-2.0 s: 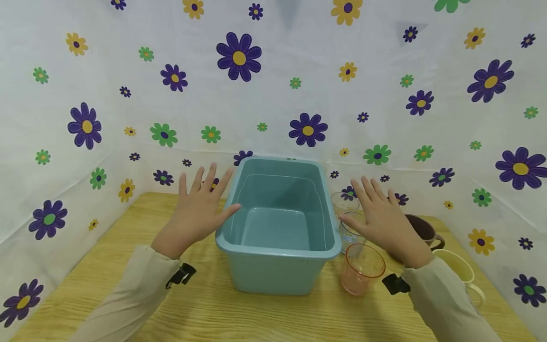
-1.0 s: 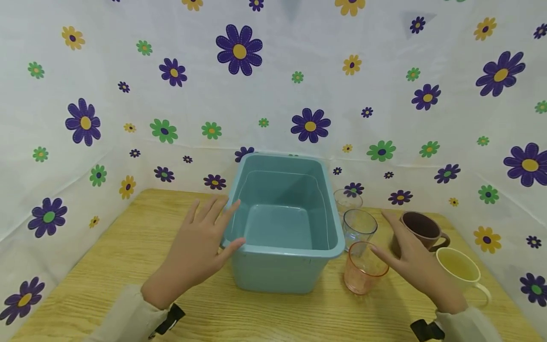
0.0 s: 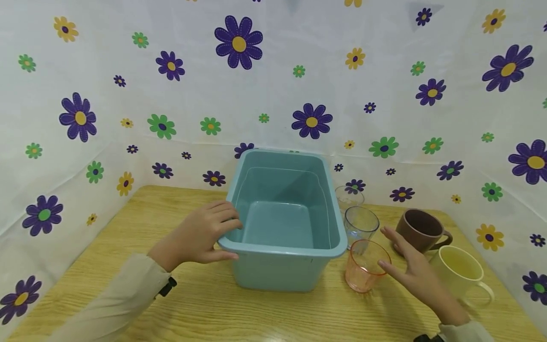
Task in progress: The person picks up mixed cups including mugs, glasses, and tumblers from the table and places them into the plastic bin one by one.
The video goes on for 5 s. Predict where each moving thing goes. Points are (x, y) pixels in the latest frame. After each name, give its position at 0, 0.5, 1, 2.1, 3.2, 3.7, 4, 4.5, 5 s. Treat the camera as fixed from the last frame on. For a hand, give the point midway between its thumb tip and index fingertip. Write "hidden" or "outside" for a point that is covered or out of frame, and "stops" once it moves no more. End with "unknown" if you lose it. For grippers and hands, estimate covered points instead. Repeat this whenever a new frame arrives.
pink transparent cup: (367, 266) (367, 266) (367, 266) (367, 266) (367, 266) (368, 266) (368, 266) (379, 250) (376, 176)
left hand: (234, 237) (230, 202) (216, 189) (227, 197) (248, 232) (250, 241) stops
right hand: (365, 238) (364, 240) (362, 242) (360, 244) (357, 253) (354, 260) (353, 261) (367, 245) (363, 176)

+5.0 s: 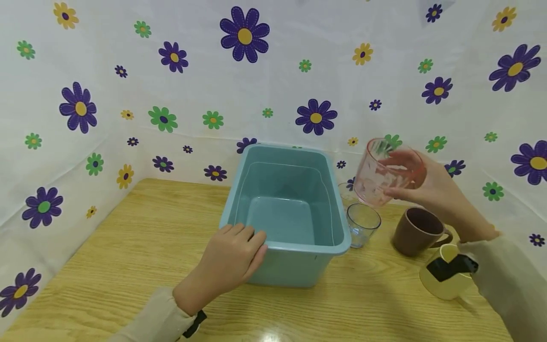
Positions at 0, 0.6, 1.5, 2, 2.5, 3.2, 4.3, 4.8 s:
pink transparent cup: (382, 174) (316, 136) (268, 160) (262, 175) (262, 184) (264, 189) stops
right hand: (368, 174) (309, 135) (260, 157) (254, 172) (255, 180) (256, 185) (258, 193) unknown

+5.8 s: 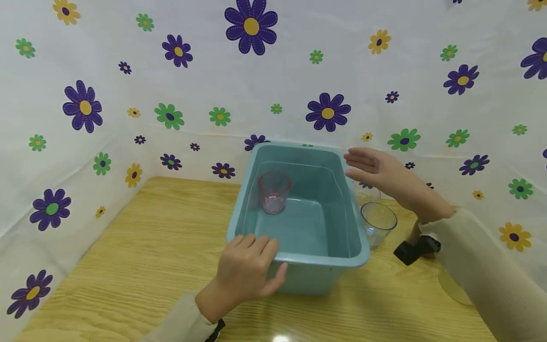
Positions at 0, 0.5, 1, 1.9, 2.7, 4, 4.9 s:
blue transparent cup: (376, 224) (376, 224) (376, 224) (377, 222) (378, 222) (383, 167) (297, 138)
left hand: (267, 253) (268, 266) stops
right hand: (333, 162) (381, 191) (370, 214) (364, 218) (363, 219) (373, 163) (294, 138)

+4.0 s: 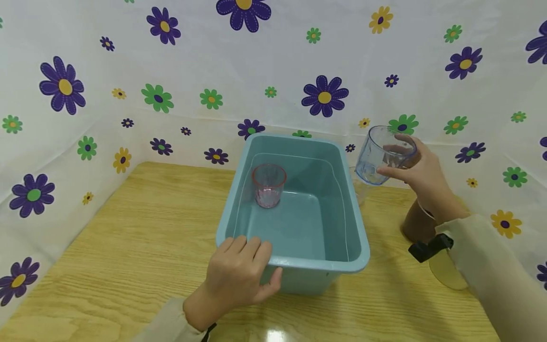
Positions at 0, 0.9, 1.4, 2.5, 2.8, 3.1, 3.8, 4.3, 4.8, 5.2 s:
blue transparent cup: (382, 157) (295, 124) (278, 151) (265, 182) (265, 197) (265, 206) (265, 215) (261, 217) (261, 215) (264, 213)
right hand: (370, 152) (289, 124) (273, 148) (259, 182) (259, 195) (260, 202) (261, 205) (255, 207) (255, 203) (258, 189)

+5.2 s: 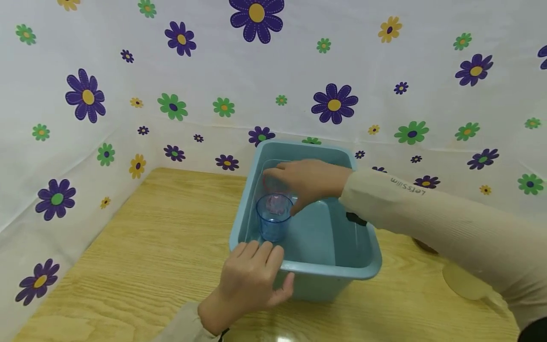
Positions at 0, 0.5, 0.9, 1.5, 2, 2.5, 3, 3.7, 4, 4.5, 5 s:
clear colorless cup: (372, 187) (372, 187) (372, 187) (372, 187) (373, 188) (373, 188) (373, 187) (386, 178) (392, 171) (395, 148) (342, 149)
right hand: (269, 193) (335, 159) (358, 181) (352, 196) (349, 196) (348, 195) (351, 196) (369, 185) (376, 179) (378, 162) (337, 167)

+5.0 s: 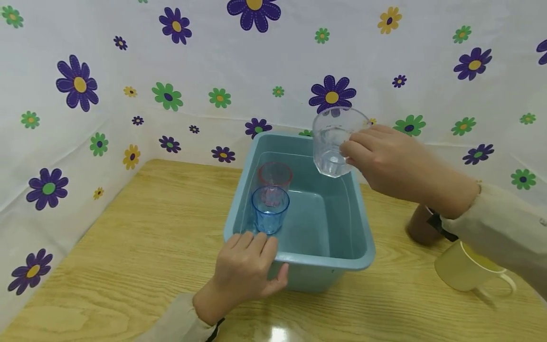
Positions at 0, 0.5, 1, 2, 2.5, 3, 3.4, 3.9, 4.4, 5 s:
clear colorless cup: (338, 141) (284, 186) (265, 223) (261, 231) (259, 232) (260, 230) (269, 231) stops
right hand: (334, 160) (289, 199) (277, 229) (275, 243) (271, 242) (275, 243) (282, 221) (351, 196) (468, 214) (489, 258)

